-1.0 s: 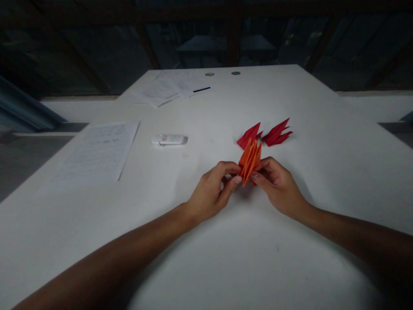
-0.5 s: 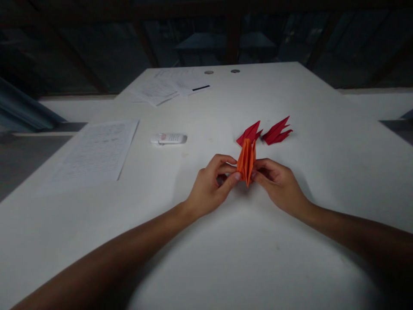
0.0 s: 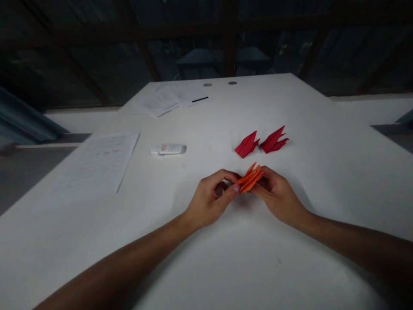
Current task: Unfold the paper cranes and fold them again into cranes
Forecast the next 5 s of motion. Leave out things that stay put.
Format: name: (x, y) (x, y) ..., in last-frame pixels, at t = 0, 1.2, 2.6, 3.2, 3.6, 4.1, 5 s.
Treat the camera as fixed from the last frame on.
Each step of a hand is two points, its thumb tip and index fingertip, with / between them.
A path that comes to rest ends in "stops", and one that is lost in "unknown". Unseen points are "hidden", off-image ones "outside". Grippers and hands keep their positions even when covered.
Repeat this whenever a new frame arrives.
orange paper crane: (250, 179) (242, 178) (237, 188) (237, 192) (239, 190) (241, 185) (235, 180)
left hand: (240, 189)/(240, 187) (236, 184)/(229, 178) (237, 185)/(230, 170) (237, 188)/(237, 171) (236, 186)/(236, 174) (238, 187)/(234, 180) (231, 179)/(228, 167)
right hand: (247, 184)/(248, 181) (245, 190)/(242, 184) (250, 181)/(245, 165) (249, 179)/(248, 175) (249, 177)/(248, 176) (249, 183)/(251, 180) (255, 171)/(253, 164)

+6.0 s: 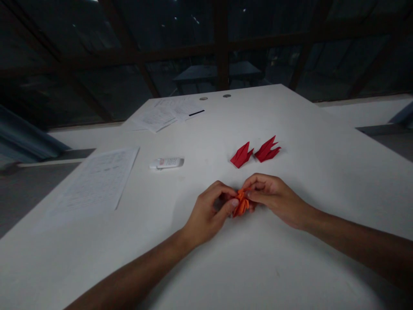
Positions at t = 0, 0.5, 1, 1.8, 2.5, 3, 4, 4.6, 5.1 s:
orange paper crane: (242, 204) (231, 194) (237, 201) (220, 186) (222, 184) (229, 193) (232, 196) (224, 188) (224, 183)
left hand: (236, 202)/(235, 199) (226, 187)/(223, 187) (232, 200)/(228, 186) (209, 175)/(202, 168) (205, 176)/(198, 167) (218, 185)/(214, 177) (224, 184)/(222, 186) (215, 180)/(210, 174) (216, 177)/(207, 171)
right hand: (243, 193)/(243, 192) (246, 186)/(247, 182) (243, 199)/(243, 199) (244, 196)/(244, 195) (247, 190)/(247, 186) (244, 194)/(240, 189) (244, 199)/(245, 204) (245, 196)/(243, 189) (246, 187)/(246, 181)

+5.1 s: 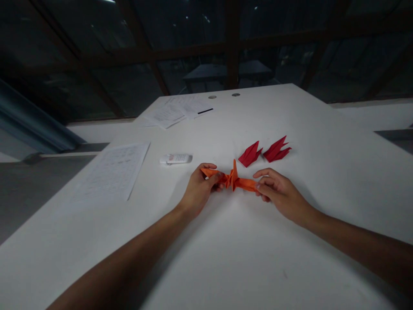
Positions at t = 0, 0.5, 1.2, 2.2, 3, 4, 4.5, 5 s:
orange paper crane: (232, 180) (235, 179) (245, 179) (240, 191) (244, 191) (245, 190) (243, 197) (240, 191)
left hand: (224, 173)/(215, 167) (225, 176)/(219, 172) (229, 180)/(229, 177) (240, 191)/(238, 193) (243, 198)/(240, 191) (236, 185)/(235, 187) (245, 202)/(245, 194) (240, 193)/(238, 192)
right hand: (255, 185)/(254, 180) (258, 180)/(258, 175) (263, 171)/(265, 166) (248, 198)/(249, 200) (251, 191)/(252, 196) (253, 188)/(252, 190) (251, 197)/(248, 196) (251, 194)/(250, 194)

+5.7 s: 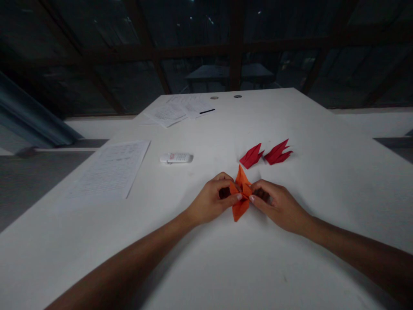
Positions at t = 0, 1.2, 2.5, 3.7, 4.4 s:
orange paper crane: (242, 194) (240, 188) (241, 197) (242, 184) (229, 171)
left hand: (243, 197)/(242, 196) (236, 183)/(233, 184) (237, 188)/(234, 189) (239, 190)/(235, 178) (226, 178)/(219, 168)
right hand: (251, 197)/(249, 197) (257, 194)/(253, 183) (254, 196)/(251, 187) (253, 192)/(251, 188) (251, 195)/(250, 194)

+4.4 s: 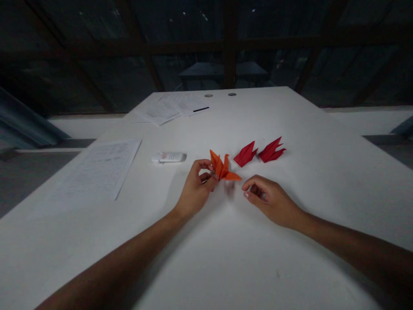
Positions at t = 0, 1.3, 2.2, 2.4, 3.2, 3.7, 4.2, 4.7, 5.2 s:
orange paper crane: (223, 170) (205, 157) (202, 153) (202, 153) (203, 153) (194, 140) stops
red paper crane: (245, 155) (245, 155) (245, 155) (245, 155) (245, 155) (245, 155) (234, 160) (224, 171) (225, 170)
left hand: (219, 177)/(213, 167) (200, 161)/(200, 159) (197, 160)/(194, 154) (199, 164)/(200, 155) (198, 169)/(199, 165) (205, 176)/(201, 181) (212, 177)/(213, 173) (220, 185)/(218, 164) (219, 180)/(216, 162)
right hand: (245, 193)/(244, 192) (245, 198)/(241, 194) (245, 199)/(240, 195) (245, 199)/(240, 194) (244, 199)/(239, 194) (253, 179)/(246, 166) (235, 171)/(232, 159) (233, 190)/(226, 175) (238, 175)/(241, 160)

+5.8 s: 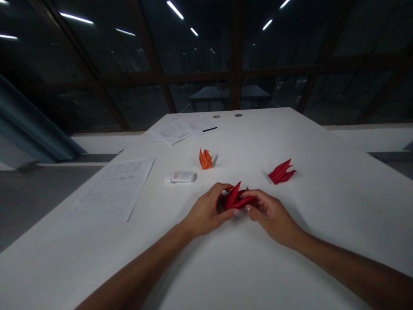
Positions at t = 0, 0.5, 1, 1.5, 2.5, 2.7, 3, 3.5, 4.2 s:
red paper crane: (236, 199) (233, 197) (228, 192) (237, 200) (241, 207) (239, 211) stops
left hand: (237, 211)/(234, 190) (228, 195)/(228, 191) (225, 193)/(225, 191) (231, 199)/(231, 183) (238, 211)/(241, 190) (234, 214)/(244, 196) (231, 211)/(242, 195) (230, 210)/(241, 195) (234, 212)/(243, 197)
right hand: (246, 206)/(241, 196) (247, 212)/(238, 207) (246, 209)/(243, 202) (245, 207)/(245, 210) (252, 197)/(246, 187) (249, 203)/(244, 201) (248, 204)/(245, 200) (251, 201)/(248, 200) (249, 197)/(246, 200)

